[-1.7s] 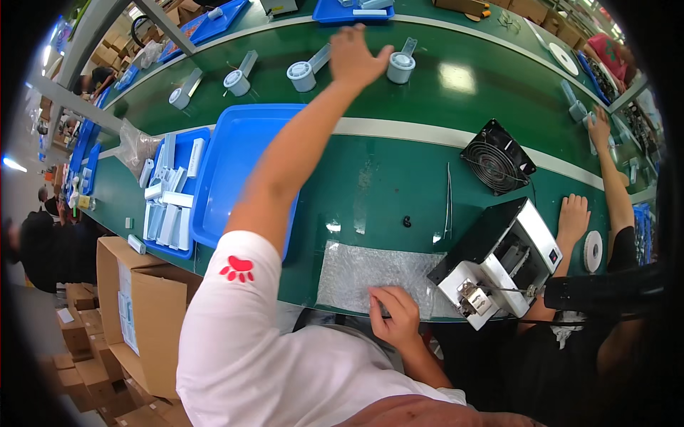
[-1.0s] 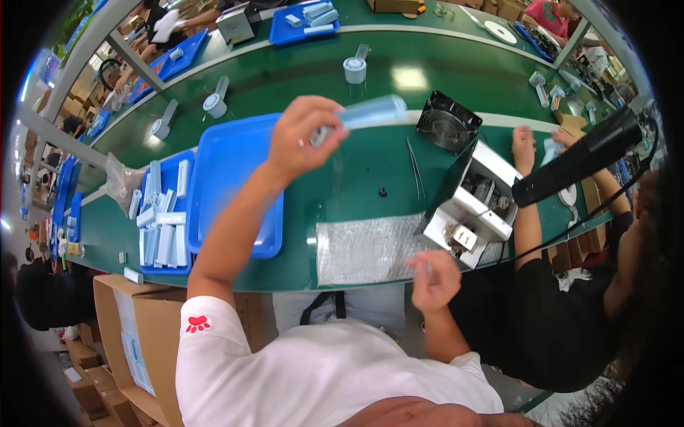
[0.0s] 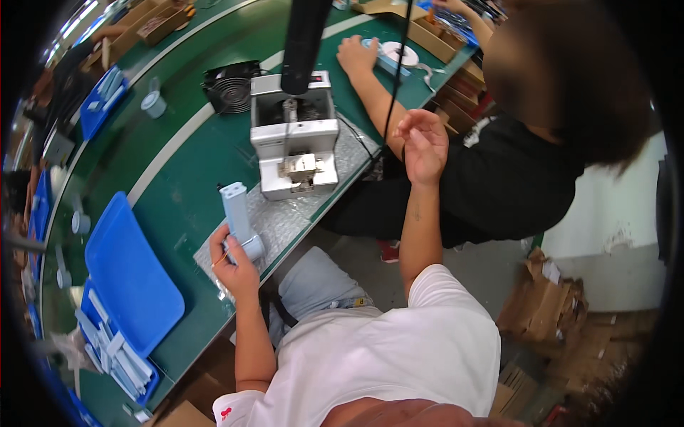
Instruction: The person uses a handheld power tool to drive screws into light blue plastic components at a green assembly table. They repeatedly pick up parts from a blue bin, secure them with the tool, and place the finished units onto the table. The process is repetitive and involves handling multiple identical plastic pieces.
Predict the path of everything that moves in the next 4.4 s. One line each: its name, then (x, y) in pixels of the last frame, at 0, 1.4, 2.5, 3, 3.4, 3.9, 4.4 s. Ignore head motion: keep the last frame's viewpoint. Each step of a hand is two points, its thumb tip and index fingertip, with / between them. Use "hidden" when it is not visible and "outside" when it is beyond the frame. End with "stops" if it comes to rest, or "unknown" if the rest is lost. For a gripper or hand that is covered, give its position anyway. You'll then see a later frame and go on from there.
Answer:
light blue plastic fan housing: (242, 222) (248, 213) (261, 213) (263, 212) (262, 214) (257, 215) (257, 218)
black electric screwdriver: (305, 41) (327, 65) (296, 99) (297, 108) (330, 97) (420, 31) (314, 82)
left hand: (230, 238)/(230, 227) (238, 229)/(235, 219) (240, 237)/(245, 222) stops
right hand: (413, 131)/(413, 110) outside (356, 31)/(279, 34) (361, 37)/(280, 39) (413, 12)/(325, 12) (510, 6)/outside (405, 22)/(298, 34)

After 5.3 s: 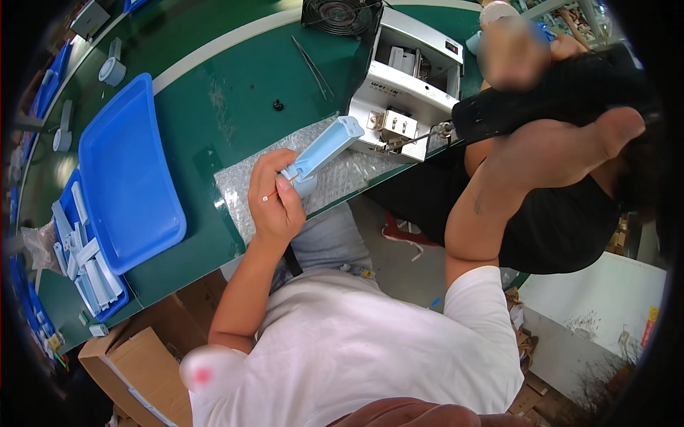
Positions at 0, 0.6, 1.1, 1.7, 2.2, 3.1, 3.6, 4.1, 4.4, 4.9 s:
black electric screwdriver: (545, 98) (543, 98) (530, 82) (523, 88) (600, 110) (554, 91) (561, 105) (537, 90) (518, 79) (475, 73)
right hand: (640, 154)/(555, 51) (639, 172)/(572, 58) (647, 145)/(536, 24) (644, 151)/(557, 30) unknown

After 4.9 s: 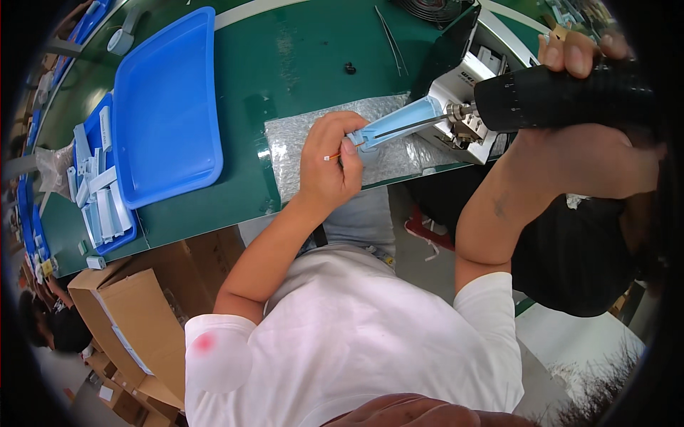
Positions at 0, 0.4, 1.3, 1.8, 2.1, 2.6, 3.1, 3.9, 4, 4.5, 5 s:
light blue plastic fan housing: (390, 126) (383, 123) (400, 127) (396, 130) (390, 131) (384, 129) (385, 128) (404, 127) (403, 126) (392, 126) (386, 124)
black electric screwdriver: (563, 97) (545, 83) (617, 133) (586, 134) (565, 97) (555, 101) (552, 124) (592, 127) (592, 142) (560, 114) (553, 114)

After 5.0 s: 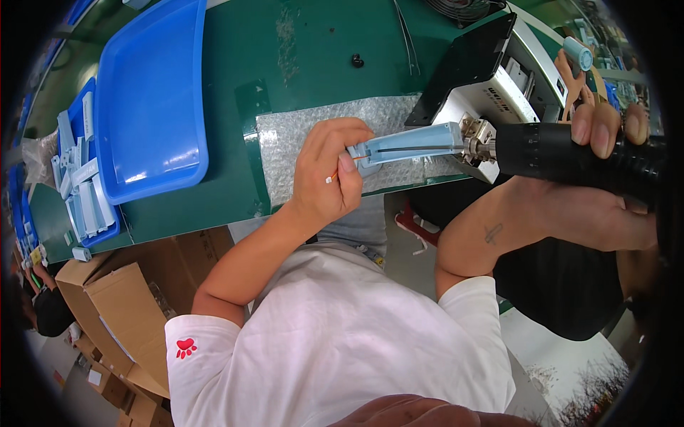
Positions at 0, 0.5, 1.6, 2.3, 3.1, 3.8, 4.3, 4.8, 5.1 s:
light blue plastic fan housing: (402, 145) (406, 140) hidden (564, 2) stops
light blue plastic fan housing: hidden hidden hidden outside (381, 17) (393, 144) (398, 148) (389, 156) (395, 150)
black electric screwdriver: (579, 154) (619, 158) hidden (646, 154) hidden hidden (643, 196) (602, 218) (577, 137)
left hand: (349, 150)/(364, 137) (340, 133)/(356, 123) outside outside (338, 90)/(295, 14) (334, 111)/(344, 115) (346, 117)/(352, 120) (350, 124)/(360, 127) (341, 125)/(361, 123)

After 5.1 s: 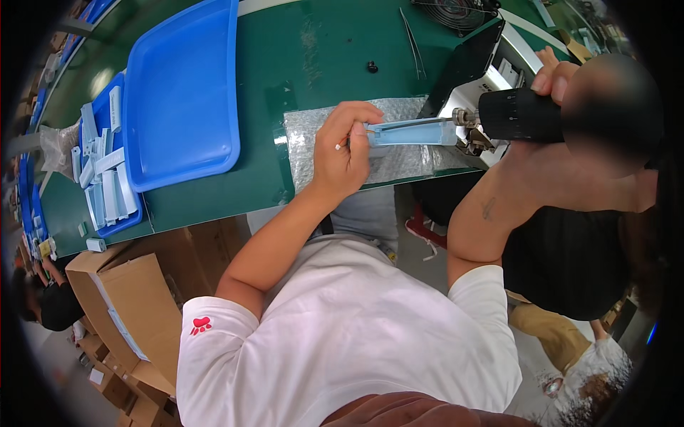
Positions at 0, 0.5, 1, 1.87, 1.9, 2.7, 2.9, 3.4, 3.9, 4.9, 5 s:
light blue plastic fan housing: (406, 133) (404, 137) (395, 124) (410, 137) (411, 137) (408, 142) (399, 131) (393, 134) stops
black electric screwdriver: (556, 115) (558, 132) (609, 163) (574, 125) (576, 125) (564, 160) (571, 136) (614, 135) (628, 182) (638, 219) (628, 171)
right hand: (658, 192)/(600, 81) (647, 221)/(595, 96) unknown

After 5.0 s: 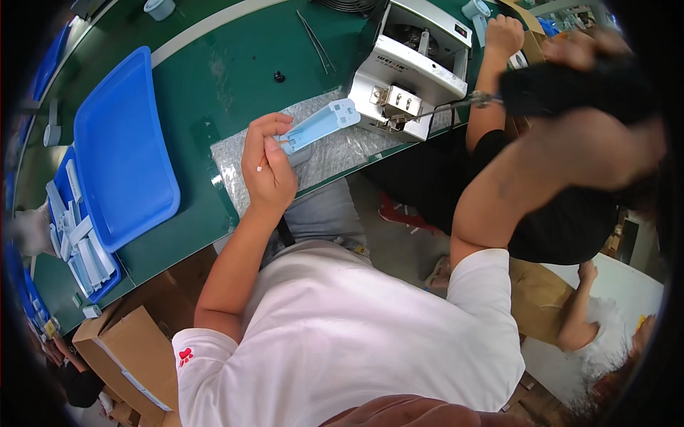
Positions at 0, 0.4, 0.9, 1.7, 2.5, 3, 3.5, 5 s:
light blue plastic fan housing: (314, 129) (326, 129) (336, 132) (324, 120) outside outside outside hidden
light blue plastic fan housing: (160, 7) (160, 7) (160, 7) (160, 7) (160, 7) outside (166, 47) (318, 150)
black electric screwdriver: (577, 91) (523, 73) (477, 71) (495, 48) (560, 96) (554, 86) (565, 103) (462, 73)
left hand: (272, 138)/(287, 128) (277, 138)/(291, 128) (277, 139)/(292, 130) (269, 132)/(283, 125) outside outside (139, 52)/(156, 45) (258, 150)/(273, 154)
right hand: (634, 107)/(604, 52) (630, 121)/(547, 30) (632, 127)/(526, 5) (611, 139)/(499, 8) (624, 158)/(579, 46) (604, 149)/(517, 62) (632, 146)/(564, 44) (612, 141)/(487, 12)

